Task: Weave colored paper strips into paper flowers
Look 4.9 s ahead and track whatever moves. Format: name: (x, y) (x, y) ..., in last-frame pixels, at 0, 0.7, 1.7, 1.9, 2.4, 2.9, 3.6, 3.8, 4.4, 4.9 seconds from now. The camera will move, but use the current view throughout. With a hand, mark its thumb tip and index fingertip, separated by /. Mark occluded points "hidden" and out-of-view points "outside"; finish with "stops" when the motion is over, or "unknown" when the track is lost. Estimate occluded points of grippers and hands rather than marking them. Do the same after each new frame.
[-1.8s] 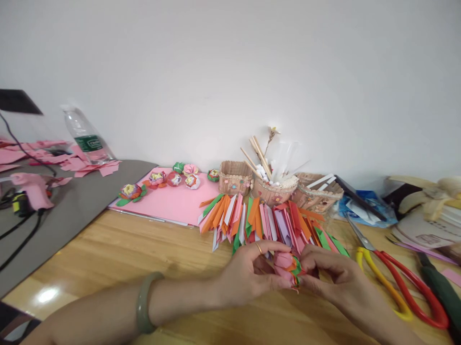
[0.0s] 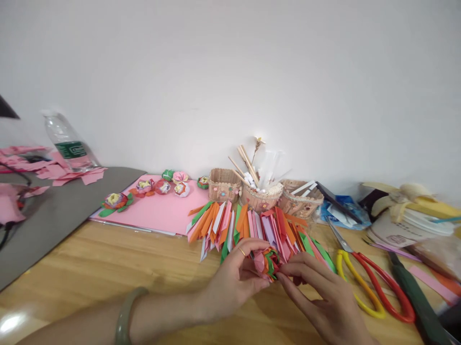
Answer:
pink, orange and green paper flower: (267, 263) (262, 253) (265, 255) (267, 258) (264, 252) (268, 256) stops
left hand: (273, 286)/(272, 251) (267, 272)/(260, 239) (268, 270)/(265, 237) (272, 276)/(267, 242) (268, 270)/(259, 239) (270, 270)/(266, 239) (271, 277)/(266, 243) (269, 276)/(267, 244) stops
right hand: (283, 273)/(277, 276) (289, 282)/(272, 266) (278, 269)/(279, 277) (281, 269)/(280, 277) (289, 271)/(282, 266) (287, 274)/(279, 273) (282, 271)/(278, 275) (282, 270)/(279, 279) (284, 271)/(280, 276) (282, 275)/(273, 279)

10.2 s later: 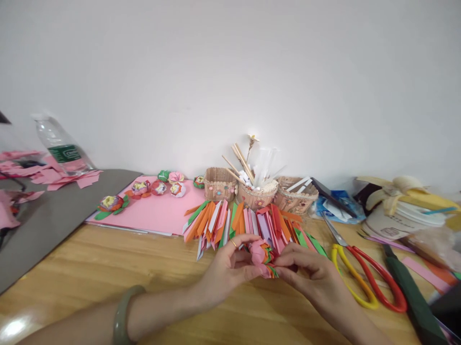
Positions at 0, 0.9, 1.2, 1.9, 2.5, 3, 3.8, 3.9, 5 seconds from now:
pink, orange and green paper flower: (263, 259) (258, 249) (260, 250) (261, 252) (260, 259) (257, 267) (262, 265) (261, 265) (258, 262)
left hand: (265, 270)/(260, 241) (261, 261)/(252, 237) (260, 262)/(254, 237) (260, 265)/(258, 235) (250, 248)/(263, 237) (246, 243)/(269, 278) (262, 269)/(265, 249) (266, 274)/(267, 249) (270, 296)/(259, 245)
right hand: (273, 267)/(271, 275) (286, 273)/(269, 260) (290, 277)/(270, 264) (281, 265)/(274, 261) (273, 267)/(267, 260) (271, 277)/(267, 262) (277, 276)/(274, 281) (277, 275)/(274, 281) (272, 267)/(274, 273)

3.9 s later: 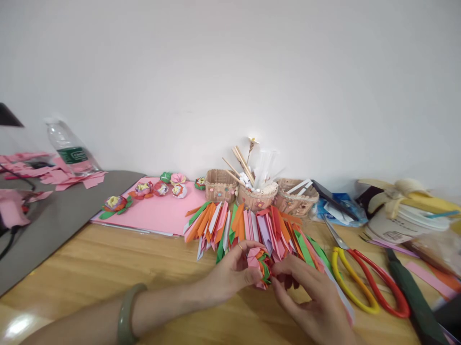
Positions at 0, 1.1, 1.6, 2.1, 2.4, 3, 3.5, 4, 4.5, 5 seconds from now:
pink, orange and green paper flower: (259, 266) (256, 263) (257, 263) (261, 258) (260, 255) (269, 275) (262, 257) (264, 262) stops
left hand: (263, 274)/(265, 250) (267, 296)/(257, 246) (264, 295)/(259, 246) (256, 259)/(258, 233) (257, 270)/(255, 229) (259, 270)/(270, 247) (260, 267)/(261, 237) (267, 281)/(266, 247) stops
right hand: (275, 276)/(272, 282) (269, 268)/(271, 274) (275, 273)/(271, 279) (282, 264)/(279, 271) (282, 259)/(279, 265) (290, 271)/(275, 271) (280, 259)/(280, 275) (279, 268)/(279, 279) (278, 267)/(277, 278) (275, 264)/(274, 274)

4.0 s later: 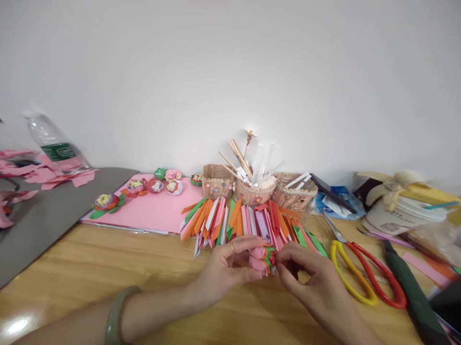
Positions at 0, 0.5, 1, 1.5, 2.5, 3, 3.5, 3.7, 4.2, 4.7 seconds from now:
right hand: (278, 264)/(278, 276) (278, 264)/(276, 275) (275, 261)/(274, 271) (271, 262)/(277, 283) (272, 265)/(271, 270) (273, 266)/(273, 270) (275, 264)/(270, 273) (275, 262)/(271, 271) (272, 260)/(269, 270) (271, 255)/(276, 277)

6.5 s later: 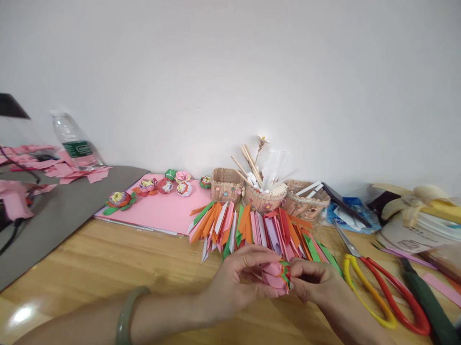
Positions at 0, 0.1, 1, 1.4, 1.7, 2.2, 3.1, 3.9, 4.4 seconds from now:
pink, orange and green paper flower: (276, 276) (274, 273) (273, 271) (271, 263) (272, 271) (272, 279) (271, 273) (273, 262) (274, 267)
left hand: (283, 300)/(283, 260) (281, 294)/(281, 256) (279, 287)/(278, 254) (269, 267)/(270, 242) (266, 260)/(273, 248) (263, 254)/(282, 261) (259, 248)/(280, 263) (261, 262)/(273, 240) (264, 269)/(274, 245)
right hand: (280, 277)/(291, 292) (282, 273)/(287, 290) (281, 275)/(285, 286) (285, 266)/(282, 274) (285, 277)/(276, 272) (288, 279)/(283, 280) (301, 278)/(288, 272) (293, 277)/(282, 274) (292, 280)/(286, 277)

